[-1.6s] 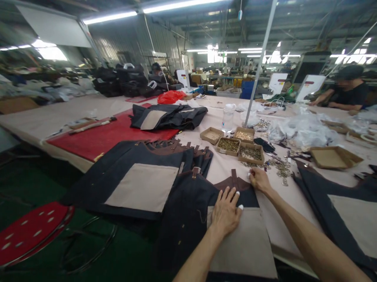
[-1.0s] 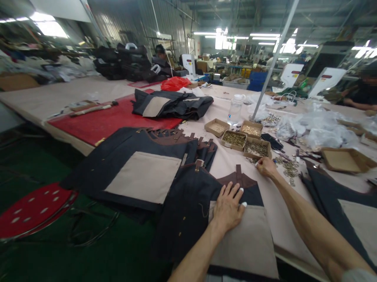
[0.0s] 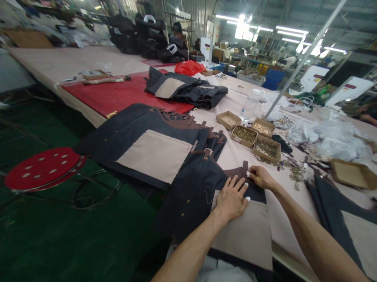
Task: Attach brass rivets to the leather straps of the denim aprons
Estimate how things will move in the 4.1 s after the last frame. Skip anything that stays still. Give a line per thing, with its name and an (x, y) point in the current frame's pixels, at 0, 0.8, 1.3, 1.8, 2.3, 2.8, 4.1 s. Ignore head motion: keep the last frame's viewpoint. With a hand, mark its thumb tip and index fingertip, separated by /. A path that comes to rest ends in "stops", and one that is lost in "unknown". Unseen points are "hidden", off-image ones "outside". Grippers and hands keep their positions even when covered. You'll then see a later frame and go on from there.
right hand: (251, 176)/(250, 177) (252, 174)/(252, 173) (246, 175)/(250, 172) (264, 162)/(264, 162) (265, 165)/(263, 166) (249, 174)/(248, 175) (242, 173)/(249, 170)

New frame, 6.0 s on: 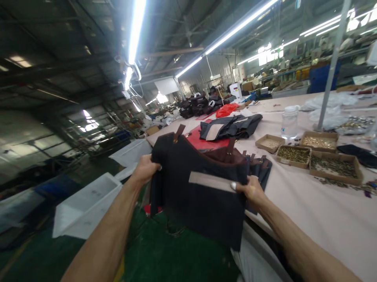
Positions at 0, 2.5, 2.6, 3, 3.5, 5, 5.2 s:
dark denim apron with beige pockets: (199, 188) (329, 256) (313, 246) (315, 243) stops
left hand: (161, 159)/(158, 158) (273, 223)/(276, 213) (260, 218)/(262, 207) (285, 202)/(286, 190) (293, 205)/(291, 192) stops
right hand: (232, 184)/(232, 178) (345, 229)/(337, 206) (339, 230)/(332, 207) (331, 195)/(324, 186) (347, 180)/(346, 181) (332, 191)/(334, 192) (334, 192)/(333, 192)

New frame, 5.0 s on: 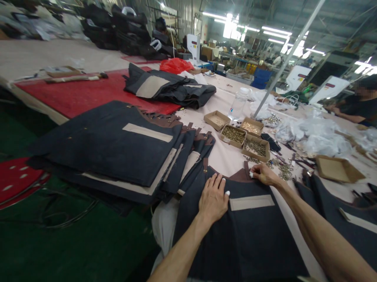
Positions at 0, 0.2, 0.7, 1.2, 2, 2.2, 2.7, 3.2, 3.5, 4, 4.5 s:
right hand: (254, 176)/(254, 176) (255, 177)/(254, 176) (255, 177)/(254, 175) (253, 175)/(251, 174) (252, 177)/(251, 176) (252, 176)/(252, 175) (251, 173)/(254, 173) (248, 174)/(254, 170) (250, 172)/(255, 171) (260, 165)/(258, 165) (260, 168)/(260, 169)

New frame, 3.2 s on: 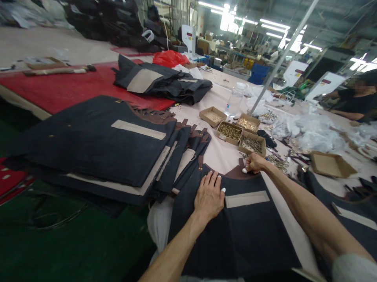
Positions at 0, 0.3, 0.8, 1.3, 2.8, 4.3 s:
dark denim apron with beige pockets: (233, 221) (231, 222) (232, 225) (233, 224) (235, 223) outside
left hand: (223, 190)/(222, 177) (220, 194)/(220, 179) (220, 194)/(220, 179) (223, 193)/(221, 180) (223, 192)/(222, 178) outside/(218, 215)
right hand: (243, 171)/(249, 168) (245, 170)/(250, 168) (255, 162)/(254, 162) (256, 165)/(255, 166) (242, 172)/(248, 170) unknown

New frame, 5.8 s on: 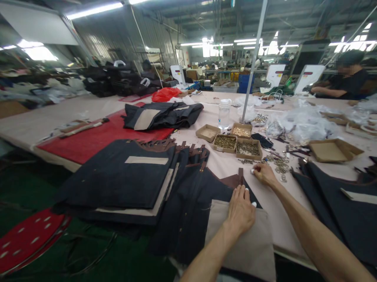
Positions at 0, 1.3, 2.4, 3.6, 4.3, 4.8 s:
left hand: (252, 205)/(249, 189) (251, 196)/(244, 183) (250, 198)/(244, 185) (245, 197)/(242, 186) stops
right hand: (255, 171)/(254, 171) (256, 164)/(255, 164) (246, 180)/(246, 181) (253, 164)/(253, 163) (249, 168)/(249, 169) (244, 180)/(243, 180)

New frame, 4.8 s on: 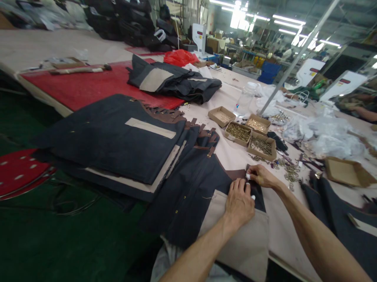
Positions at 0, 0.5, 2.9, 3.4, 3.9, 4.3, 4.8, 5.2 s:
dark denim apron with beige pockets: (209, 210) (210, 211) (121, 135) stops
dark denim apron with beige pockets: (355, 229) (355, 229) (355, 229) (367, 237) outside (310, 266) (231, 217) (231, 214)
right hand: (252, 177)/(251, 178) (246, 173)/(250, 173) outside outside outside (307, 243)/(294, 213) (258, 190)/(255, 180) (261, 161)/(258, 161)

